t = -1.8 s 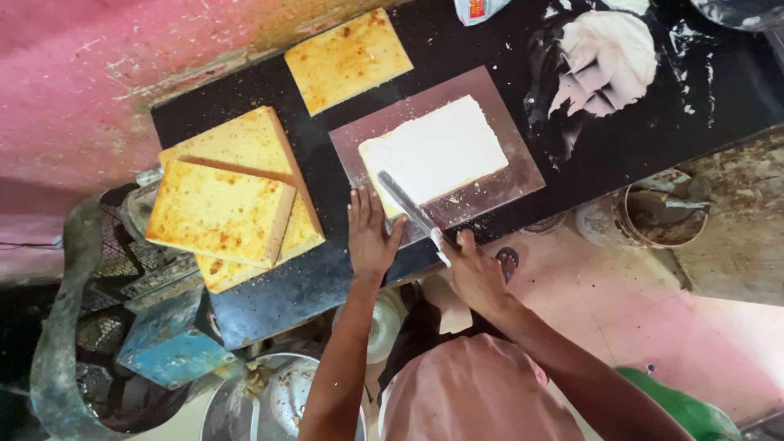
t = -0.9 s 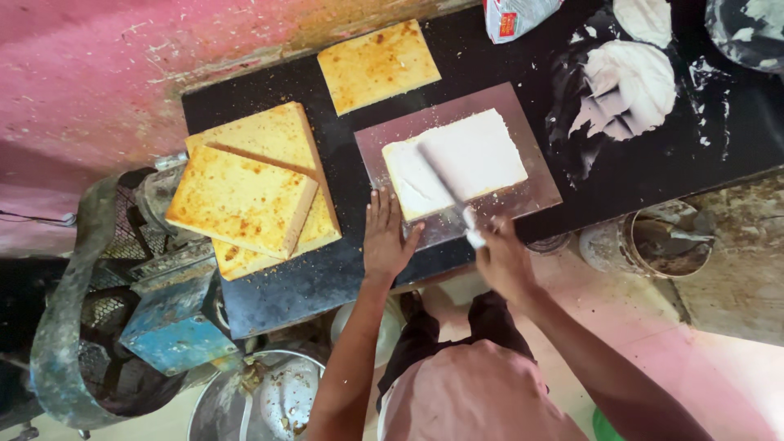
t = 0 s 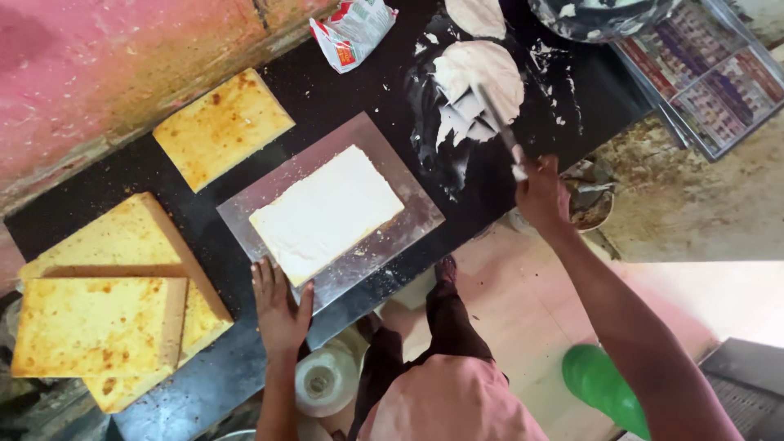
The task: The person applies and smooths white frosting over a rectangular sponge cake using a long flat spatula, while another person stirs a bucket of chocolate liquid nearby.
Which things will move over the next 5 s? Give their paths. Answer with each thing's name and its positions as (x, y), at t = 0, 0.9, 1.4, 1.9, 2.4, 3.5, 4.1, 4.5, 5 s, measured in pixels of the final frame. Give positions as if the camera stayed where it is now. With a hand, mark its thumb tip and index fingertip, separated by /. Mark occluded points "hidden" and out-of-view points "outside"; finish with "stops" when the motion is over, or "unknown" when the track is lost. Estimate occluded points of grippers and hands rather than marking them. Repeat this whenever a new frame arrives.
long flat metal spatula with wooden handle: (514, 152) (377, 272) (362, 267) (352, 243) (349, 257) (382, 234) (449, 152) (492, 131) (492, 131)
thin rectangular yellow sponge cake layer: (224, 129) (224, 129) (224, 129) (224, 129) (224, 129) (224, 129) (224, 129) (224, 129) (229, 167)
left hand: (309, 285)/(275, 264) (304, 291)/(267, 273) (251, 314)/(226, 287) (244, 316)/(225, 287) (244, 312)/(226, 283) (252, 315)/(228, 283) (273, 302)/(243, 282) (196, 241)/(185, 233) (165, 171)/(159, 180)
right hand: (524, 186)/(518, 164) (402, 298)/(382, 281) (379, 297)/(366, 277) (366, 271)/(355, 251) (368, 293)/(360, 277) (399, 275)/(390, 252) (473, 179)/(471, 161) (421, 138)/(413, 122) unknown

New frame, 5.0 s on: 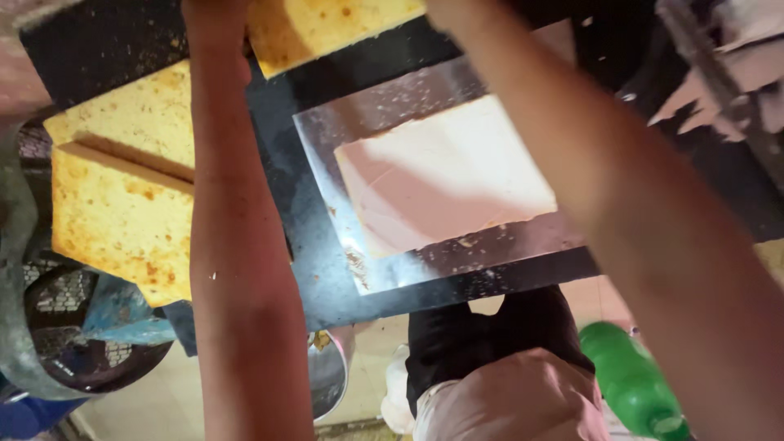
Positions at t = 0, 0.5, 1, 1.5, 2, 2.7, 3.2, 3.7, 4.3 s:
thin rectangular yellow sponge cake layer: (333, 15) (365, 72) (439, 163) (445, 176) (422, 178) (429, 146) stops
left hand: outside/(241, 7) (295, 88)/(282, 61) (385, 183)/(364, 165) (364, 195)/(334, 192) (413, 249)/(390, 203) (444, 194)/(435, 145) (441, 187)/(430, 137) (474, 165)/(461, 113) (481, 164)/(473, 110)

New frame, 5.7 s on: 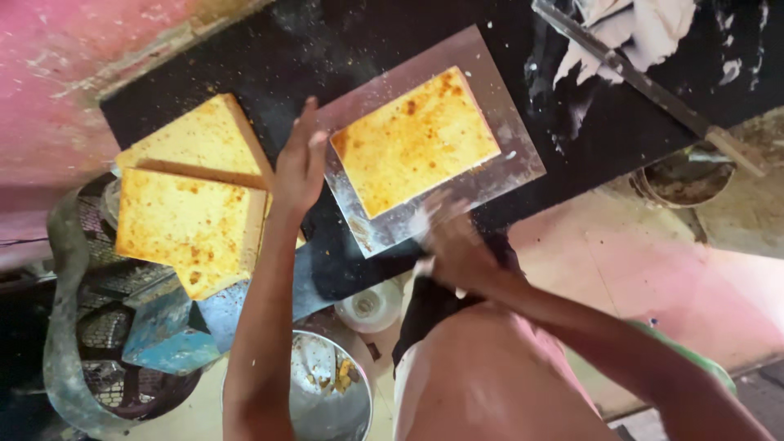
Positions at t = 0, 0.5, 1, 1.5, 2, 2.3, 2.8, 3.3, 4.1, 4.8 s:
long flat metal spatula with wooden handle: (647, 87) (647, 87) (647, 87) (647, 87) (647, 87) (647, 87) (647, 87) (647, 87) (647, 87) (638, 101)
left hand: (316, 130)/(304, 98) (448, 62)/(462, 44) (320, 133)/(354, 122) (426, 79)/(424, 67) (435, 103)/(426, 60) (431, 146)/(419, 101) (403, 156)/(375, 122) (355, 166)/(326, 147) (363, 165)/(330, 135) (439, 222)/(401, 198)
right hand: (423, 262)/(430, 213) (546, 230)/(545, 192) (621, 250)/(631, 225) (463, 192)/(466, 164) (502, 199)/(523, 173) (772, 171)/(757, 154) outside (614, 79)/(606, 70) (498, 87)/(508, 46) (652, 120)/(654, 90)

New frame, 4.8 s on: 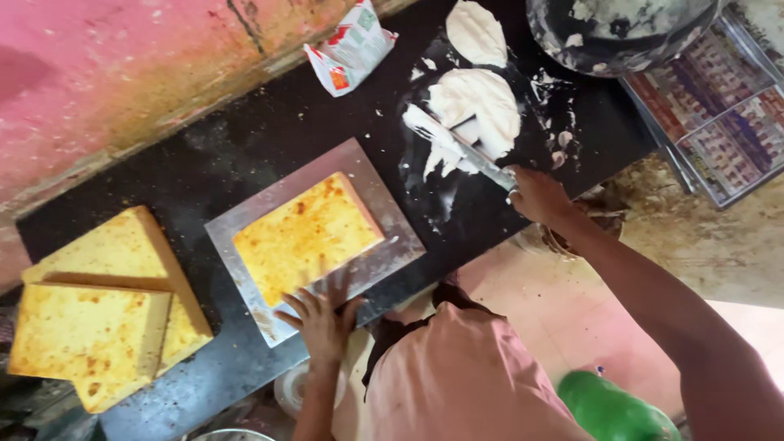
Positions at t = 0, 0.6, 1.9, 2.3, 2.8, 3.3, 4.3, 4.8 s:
long flat metal spatula with wooden handle: (500, 179) (560, 140) (487, 172) (481, 218) (382, 232) (381, 238) (386, 296) (514, 133)
left hand: (359, 306)/(318, 289) (355, 284)/(286, 286) (277, 326)/(216, 337) (274, 323)/(221, 318) (256, 332)/(206, 321) (284, 318)/(254, 303) (287, 311)/(257, 296) (278, 310)/(246, 297)
right hand: (516, 192)/(511, 169) (589, 174)/(573, 140) (505, 196)/(498, 167) (509, 252)/(496, 218) (419, 265)/(405, 248) (404, 281)/(399, 256) (421, 324)/(411, 309) (544, 164)/(521, 137)

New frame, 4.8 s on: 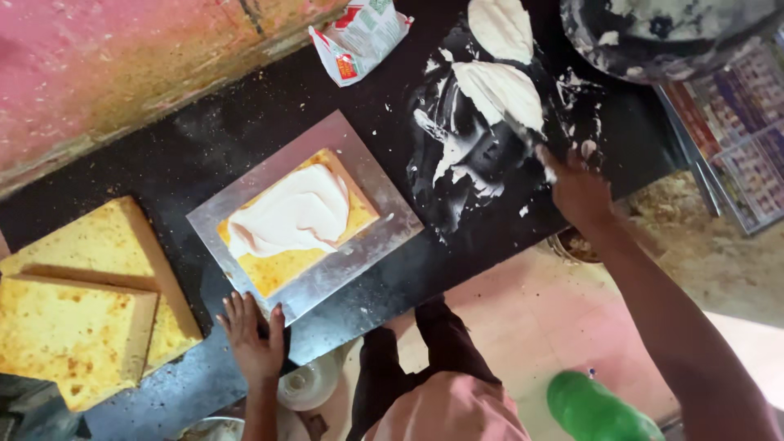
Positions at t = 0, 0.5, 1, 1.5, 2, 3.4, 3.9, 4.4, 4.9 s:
long flat metal spatula with wooden handle: (539, 147) (517, 150) (441, 218) (344, 268) (338, 308) (397, 265) (395, 258) (528, 184) (495, 226)
right hand: (566, 182)/(546, 152) (532, 198)/(525, 162) (470, 260)/(461, 239) (363, 302)/(363, 285) (350, 334)/(341, 321) (417, 302)/(400, 282) (411, 304)/(404, 283) (526, 216)/(523, 203) (538, 263)/(524, 253)

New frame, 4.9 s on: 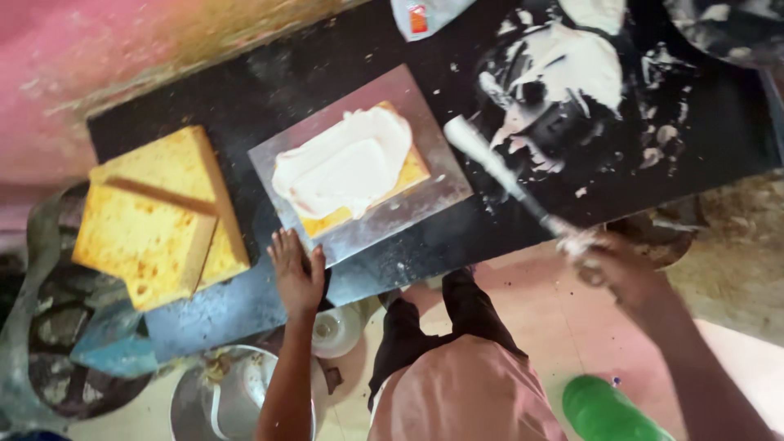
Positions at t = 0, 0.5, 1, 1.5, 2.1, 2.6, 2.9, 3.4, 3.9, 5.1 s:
long flat metal spatula with wooden handle: (537, 211) (419, 250) (416, 250) (444, 241) (477, 207) (497, 220) (434, 219) (428, 189) (449, 193) (530, 211)
left hand: (317, 250)/(288, 230) (320, 253)/(293, 232) (319, 251)/(292, 229) (323, 250)/(295, 228) (323, 252)/(294, 232) (316, 251)/(288, 231) (317, 250)/(290, 230) (318, 250)/(291, 229) (322, 252)/(296, 232) (292, 260)/(265, 240)
right hand: (575, 254)/(562, 242) (441, 285)/(425, 252) (428, 299)/(422, 268) (454, 291)/(448, 258) (482, 247)/(483, 230) (530, 274)/(518, 253) (458, 266)/(442, 231) (443, 226)/(442, 205) (466, 232)/(453, 207) (541, 248)/(532, 238)

